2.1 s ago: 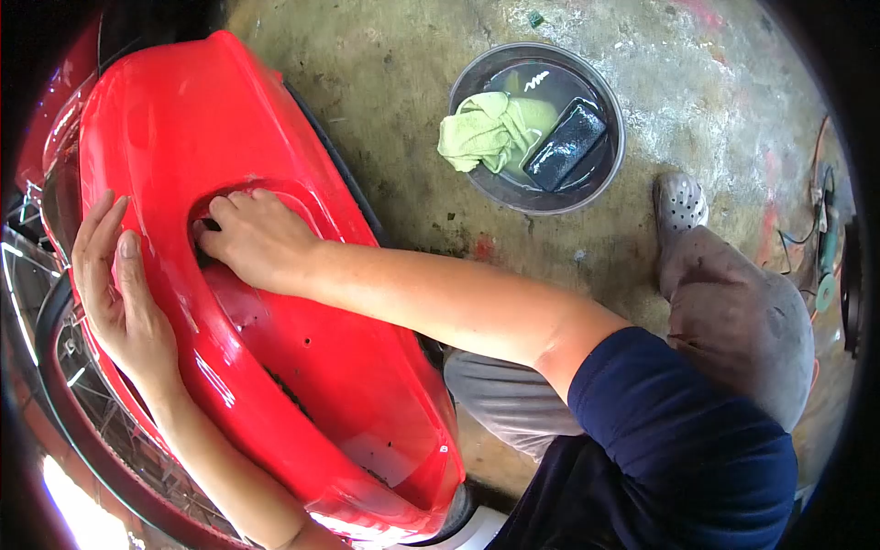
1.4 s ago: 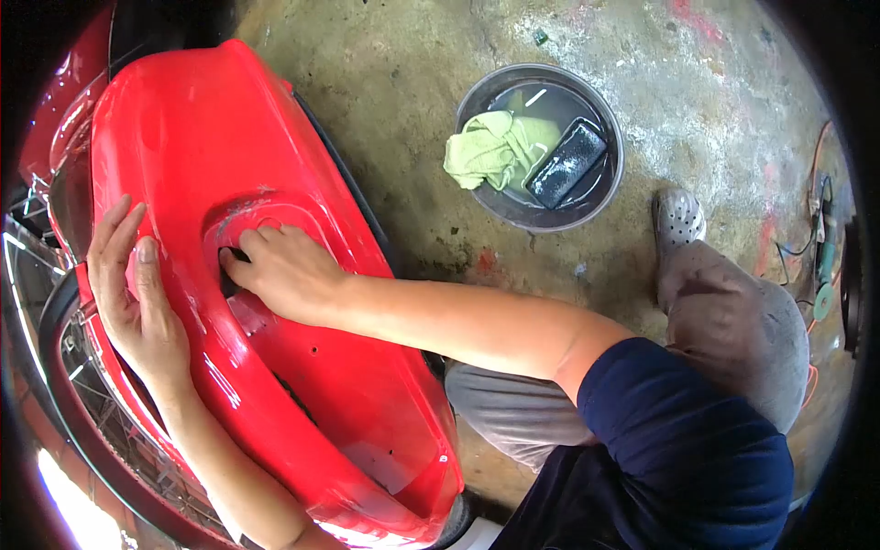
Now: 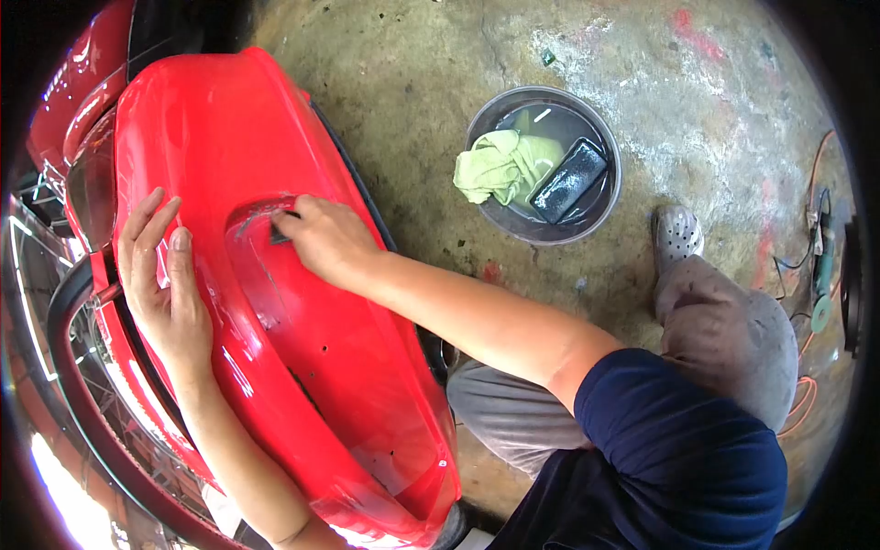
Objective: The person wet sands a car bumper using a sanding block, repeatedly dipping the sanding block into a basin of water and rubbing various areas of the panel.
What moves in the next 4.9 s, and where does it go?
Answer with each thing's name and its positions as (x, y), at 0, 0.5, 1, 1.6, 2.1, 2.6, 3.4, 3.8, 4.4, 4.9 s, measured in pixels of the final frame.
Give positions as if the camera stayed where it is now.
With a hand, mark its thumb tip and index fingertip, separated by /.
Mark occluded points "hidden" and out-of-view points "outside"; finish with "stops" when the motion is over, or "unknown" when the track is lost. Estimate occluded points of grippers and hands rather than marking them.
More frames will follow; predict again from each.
dark sanding block wrapped in sandpaper: (280, 228) (263, 244) (279, 226) (254, 244) (334, 200) (539, 137) (436, 167) (360, 190) (270, 254) (352, 235)
left hand: (176, 229)/(174, 199) (176, 226)/(174, 196) (175, 227)/(172, 198) (164, 232)/(163, 201) (170, 240)/(165, 210) (277, 265)/(278, 233) (362, 342)/(352, 321) (345, 259)/(313, 177) (273, 256)/(243, 179) (348, 282)/(270, 166)
right hand: (294, 234)/(278, 220) (283, 245)/(270, 235) (296, 231)/(277, 217) (241, 221)/(237, 228) (307, 187)/(307, 186) (536, 167)/(538, 159) (405, 153)/(442, 152) (326, 140)/(380, 141) (218, 214)/(233, 180) (367, 202)/(357, 182)

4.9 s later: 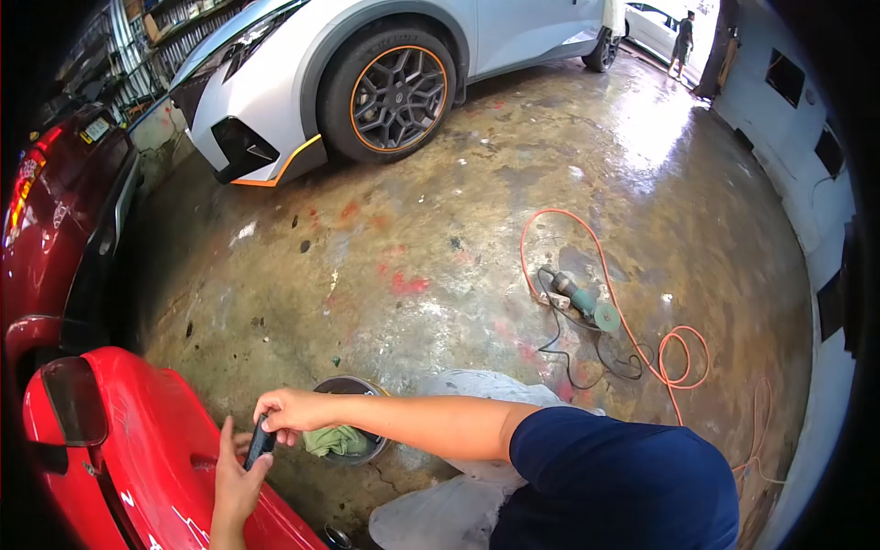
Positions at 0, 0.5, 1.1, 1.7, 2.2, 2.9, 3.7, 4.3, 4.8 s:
dark sanding block wrapped in sandpaper: (261, 440) (258, 371) (283, 404) (361, 427) (262, 446) hidden hidden (209, 445) (216, 454)
left hand: (264, 459)/(227, 416) (241, 432)/(228, 416) (265, 403)/(262, 407) (369, 416)/(364, 424) (251, 443)/(245, 453) (196, 445)/(193, 470) (221, 451)/(203, 468) (211, 430)/(191, 470) (214, 450)/(199, 471)
right hand: (264, 423)/(258, 422) (273, 355)/(271, 362) (298, 403)/(294, 400) (318, 403)/(309, 389) (311, 403)/(306, 387) (322, 409)/(309, 396) (325, 406)/(311, 390) (325, 405)/(309, 389) (329, 399)/(314, 385)

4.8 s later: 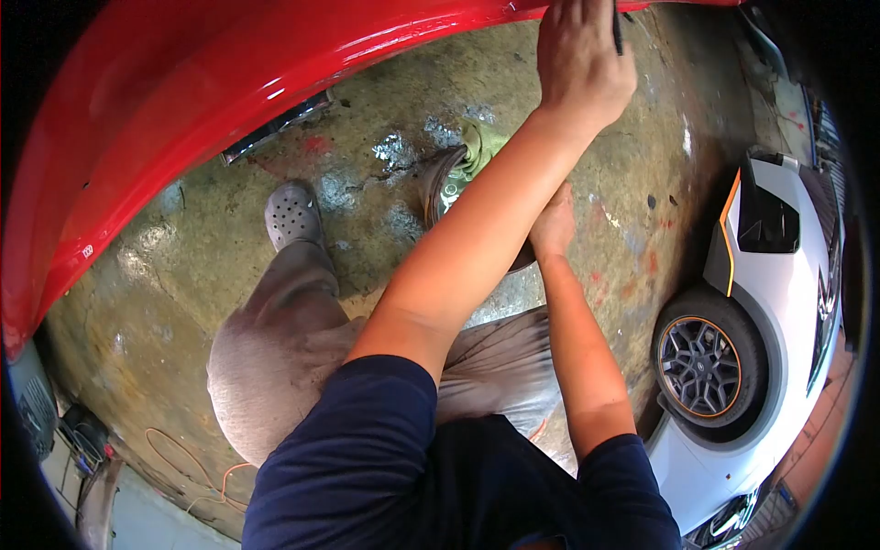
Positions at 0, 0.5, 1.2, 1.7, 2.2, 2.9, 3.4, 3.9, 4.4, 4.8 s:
dark sanding block wrapped in sandpaper: (616, 27) (609, 14) (643, 16) (638, 13) (610, 22) (624, 29) (581, 26) (596, 20) (577, 25) (609, 22)
left hand: (621, 28)/outside (621, 23)/outside (644, 30)/outside (634, 34)/outside (630, 66)/outside (634, 59)/outside (602, 63)/outside (603, 43)/outside (588, 46)/outside (628, 45)/outside

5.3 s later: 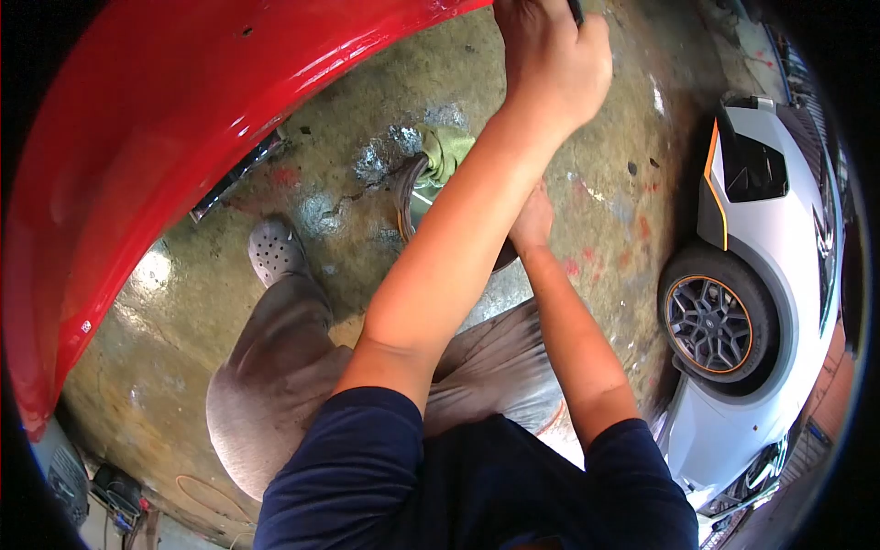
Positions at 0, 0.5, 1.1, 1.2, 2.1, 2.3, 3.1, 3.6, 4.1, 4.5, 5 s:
dark sanding block wrapped in sandpaper: (573, 11) (585, 13) (592, 9) (591, 11) (597, 11) (580, 10) (590, 14) (575, 23) (558, 22) (536, 16) (560, 14)
left hand: (585, 11)/outside (591, 6)/outside (595, 10)/outside (604, 12)/outside (579, 7)/outside (563, 11)/outside (575, 25)/outside (561, 28)/outside (556, 6)/outside (547, 15)/outside (569, 12)/outside

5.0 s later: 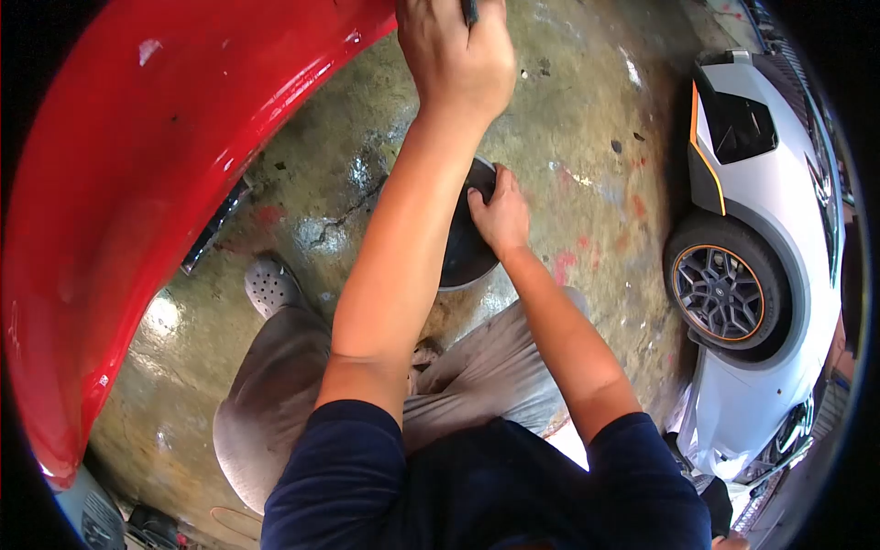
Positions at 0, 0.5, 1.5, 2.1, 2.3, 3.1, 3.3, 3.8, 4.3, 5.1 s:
dark sanding block wrapped in sandpaper: (469, 11) (436, 34) (448, 197) (457, 149) (457, 160) (424, 204) (445, 230) (444, 236) outside outside
left hand: (479, 5)/outside (448, 41)/outside (442, 208)/(440, 197) (469, 151)/(416, 163) (500, 167)/(464, 162) (668, 63)/(776, 88) unknown
right hand: (476, 190)/(499, 165) (476, 189)/(499, 166) (472, 217)/(473, 183) (457, 178)/(442, 161) (454, 168)/(444, 160) (426, 229)/(438, 200) (443, 252)/(450, 231) (449, 216)/(453, 199) outside outside

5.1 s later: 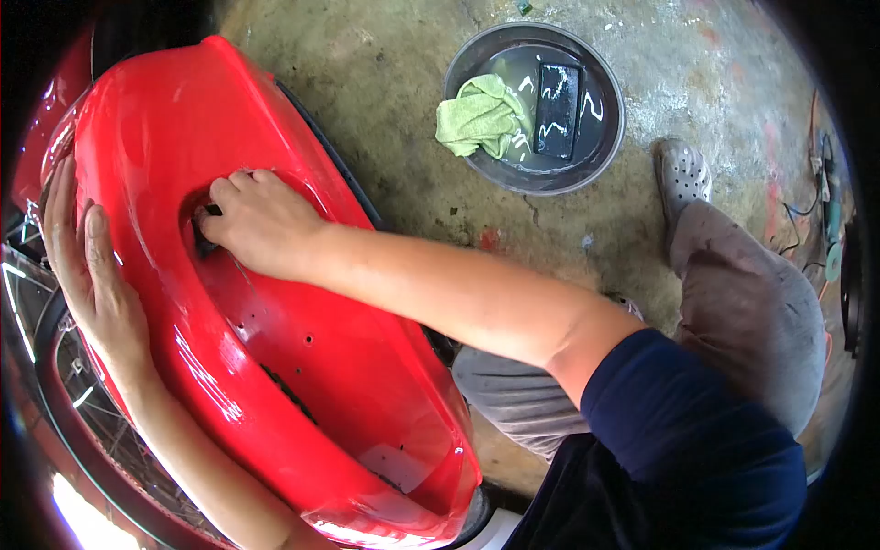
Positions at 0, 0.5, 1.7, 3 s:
left hand: (90, 204)/(70, 157) (97, 203)/(82, 156) (102, 199)/(85, 153) (104, 200)/(89, 152)

